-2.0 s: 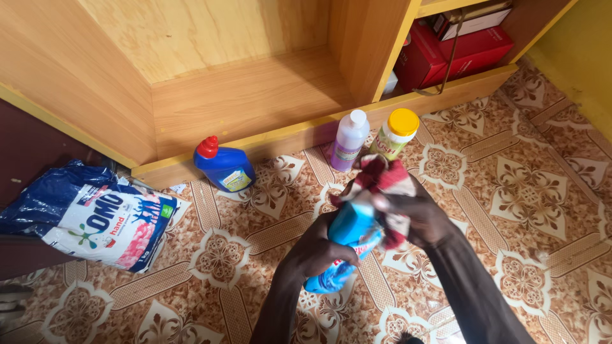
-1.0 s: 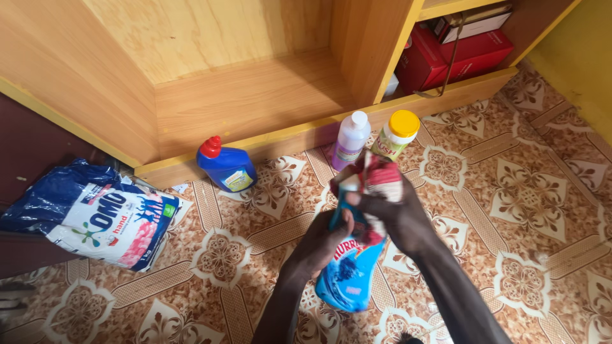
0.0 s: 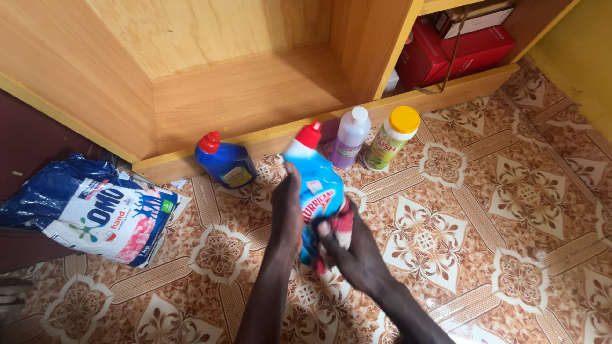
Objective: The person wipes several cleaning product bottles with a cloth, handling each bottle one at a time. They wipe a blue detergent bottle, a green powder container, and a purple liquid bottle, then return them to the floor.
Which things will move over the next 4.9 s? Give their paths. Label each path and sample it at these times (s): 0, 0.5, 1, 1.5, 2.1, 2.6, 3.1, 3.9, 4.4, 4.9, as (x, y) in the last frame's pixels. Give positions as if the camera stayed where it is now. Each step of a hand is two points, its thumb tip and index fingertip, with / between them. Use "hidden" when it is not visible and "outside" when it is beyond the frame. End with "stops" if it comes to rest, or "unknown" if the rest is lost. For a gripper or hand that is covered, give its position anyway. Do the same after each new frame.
light blue detergent bottle with red cap: (318, 196) (330, 231) (322, 191) (292, 179) (303, 188) (335, 227) (345, 247) (363, 223) (334, 180) (358, 219)
red and white cloth: (337, 234) (358, 193) (340, 214) (325, 247) (350, 224) (342, 194) (376, 215) (393, 187) (349, 228) (365, 181)
left hand: (286, 166)/(317, 171) (332, 185)/(348, 203) (305, 153)/(316, 175) (263, 160)/(271, 153) (256, 157)/(272, 147) (303, 182)/(328, 175) (330, 196)/(348, 192) (370, 197)/(378, 218) (337, 171)/(344, 170) (350, 179)/(357, 205)
right hand: (320, 223)/(332, 192) (349, 169)/(340, 184) (338, 199)/(333, 212) (336, 212)/(316, 224) (346, 194)/(332, 188) (327, 190)/(340, 155) (341, 196)/(333, 179) (377, 151)/(380, 155) (350, 199)/(361, 177) (398, 140)/(377, 158)

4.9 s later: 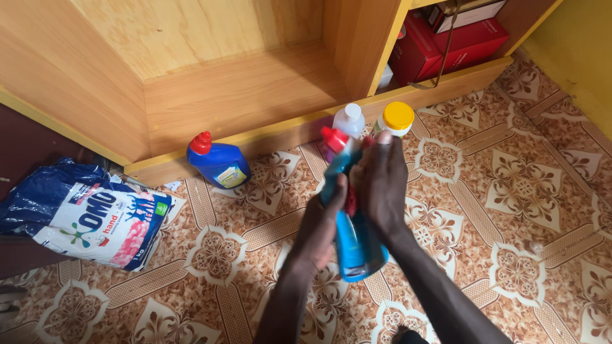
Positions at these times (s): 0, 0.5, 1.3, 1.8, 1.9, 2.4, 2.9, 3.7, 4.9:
light blue detergent bottle with red cap: (352, 215) (340, 214) (344, 237) (330, 236) (324, 239) (311, 187) (333, 222) (314, 194) (323, 178)
red and white cloth: (358, 177) (350, 172) (356, 182) (333, 164) (334, 160) (325, 189) (345, 179) (342, 261) (338, 237)
left hand: (343, 176)/(351, 202) (319, 183)/(333, 176) (330, 198)/(350, 201) (315, 188)/(334, 203) (288, 185)/(322, 181) (286, 171)/(312, 163) (317, 182)/(336, 181) (286, 168)/(301, 157) (327, 180)/(328, 168)
right hand: (390, 136)/(370, 154) (350, 167)/(359, 147) (362, 196)/(347, 158) (318, 193)/(333, 148) (310, 204)/(317, 160) (317, 218)/(322, 175) (335, 172)/(339, 139) (362, 209)/(326, 207) (360, 204)/(340, 204)

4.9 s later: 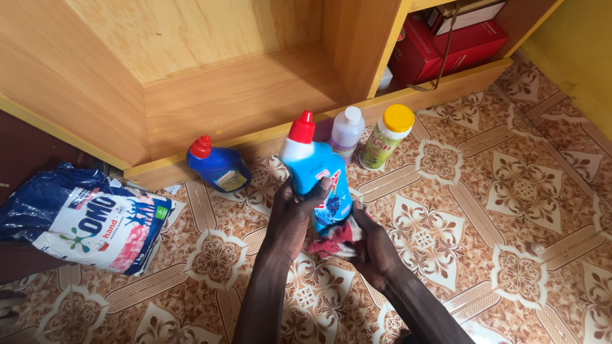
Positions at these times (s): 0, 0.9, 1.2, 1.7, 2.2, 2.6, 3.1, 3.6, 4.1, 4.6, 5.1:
light blue detergent bottle with red cap: (320, 182) (332, 212) (349, 234) (347, 253) (338, 236) (306, 188) (301, 195) (313, 190) (301, 159) (293, 155) (292, 153)
red and white cloth: (337, 241) (341, 189) (342, 170) (360, 186) (347, 172) (319, 210) (335, 254) (340, 236) (342, 212) (342, 211) (341, 202)
left hand: (325, 184)/(325, 172) (302, 182)/(326, 176) (317, 191)/(343, 187) (327, 193)/(363, 211) (316, 181)/(338, 207) (293, 174)/(312, 171) (263, 169)/(288, 170) (327, 187)/(317, 170) (312, 151)/(297, 134) (301, 148)/(271, 116) (237, 132)/(222, 121)
right hand: (358, 207)/(338, 207) (341, 166)/(335, 170) (326, 170)/(353, 146) (360, 196)/(341, 163) (323, 177)/(345, 147) (301, 224)/(334, 174) (342, 211)/(319, 210) (351, 211)/(329, 220) (351, 195)/(337, 198) (349, 196)/(329, 197) (352, 191)/(335, 183)

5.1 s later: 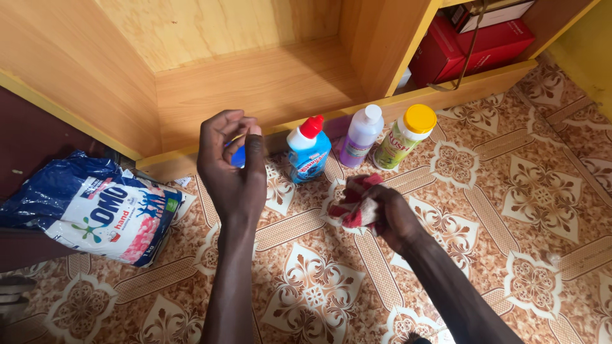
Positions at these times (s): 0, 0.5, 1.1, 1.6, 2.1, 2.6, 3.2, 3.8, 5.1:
red and white cloth: (356, 204) (412, 184) (445, 137) (436, 175) (439, 180) (402, 195) (404, 221) (410, 215) (416, 248)
green powder container with yellow lid: (404, 138) (404, 138) (410, 131) (412, 157) (376, 217) (381, 218) (348, 222) (392, 209) (396, 178)
left hand: (256, 129)/(241, 117) (374, 147)/(370, 136) (415, 157)/(384, 114) (418, 167)/(400, 134) (363, 172)/(380, 193) (376, 193)/(372, 190) (391, 192)/(383, 211) (371, 169)/(397, 182) (390, 152)/(389, 134)
right hand: (368, 193)/(349, 183) (428, 174)/(406, 160) (446, 135)/(434, 104) (440, 159)/(430, 134) (445, 172)/(436, 159) (399, 180)/(378, 177) (395, 185)/(386, 205) (435, 176)/(394, 167) (409, 222)/(384, 194)

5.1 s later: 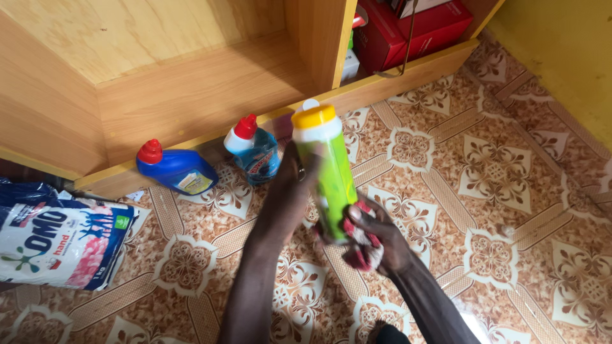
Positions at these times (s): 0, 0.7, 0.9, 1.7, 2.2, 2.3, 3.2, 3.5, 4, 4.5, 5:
red and white cloth: (361, 241) (376, 181) (348, 181) (355, 197) (355, 197) (359, 197) (327, 218) (341, 243) (344, 241) (332, 241) (351, 230)
green powder container with yellow lid: (327, 174) (328, 200) (337, 212) (331, 231) (343, 225) (346, 225) (315, 182) (311, 182) (305, 184) (314, 186) (313, 195)
left hand: (314, 149)/(322, 130) (303, 174)/(328, 168) (316, 176)/(340, 169) (306, 179)/(352, 201) (321, 177)/(348, 211) (332, 179)/(355, 207) (282, 160)/(325, 159) (268, 155)/(303, 150) (263, 151)/(313, 154) (311, 167)/(314, 155) (300, 168)/(318, 164)
right hand: (351, 216)/(330, 189) (385, 180)/(375, 142) (320, 179)/(339, 134) (350, 165)/(327, 149) (339, 179)/(345, 164) (346, 177)/(352, 161) (312, 206)/(344, 159) (349, 200)/(333, 191) (340, 194)/(319, 183) (334, 200)/(321, 194) (349, 186)/(337, 187)

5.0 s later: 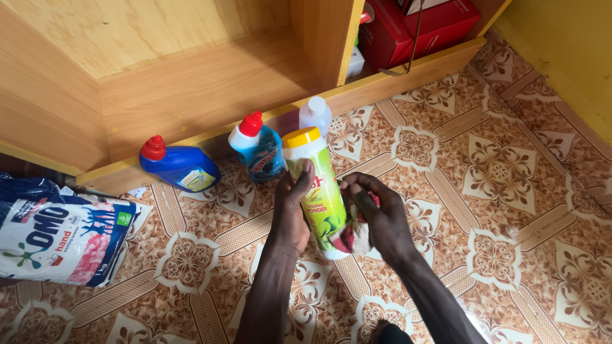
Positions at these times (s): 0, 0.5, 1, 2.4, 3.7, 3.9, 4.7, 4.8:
red and white cloth: (356, 229) (349, 240) (353, 234) (358, 271) (350, 261) (349, 259) (376, 217) (373, 219)
left hand: (306, 167)/(323, 163) (322, 162)/(322, 161) (326, 165)/(328, 169) (291, 168)/(310, 156) (304, 171)/(309, 154) (296, 164)/(314, 159) (287, 158)/(310, 159) (292, 159)/(308, 153)
right hand: (355, 185)/(342, 186) (336, 202)/(336, 184) (337, 222)/(338, 196) (329, 219)/(333, 188) (342, 212)/(345, 203) (342, 216)/(339, 200) (342, 235)/(331, 220) (333, 237)/(326, 223)

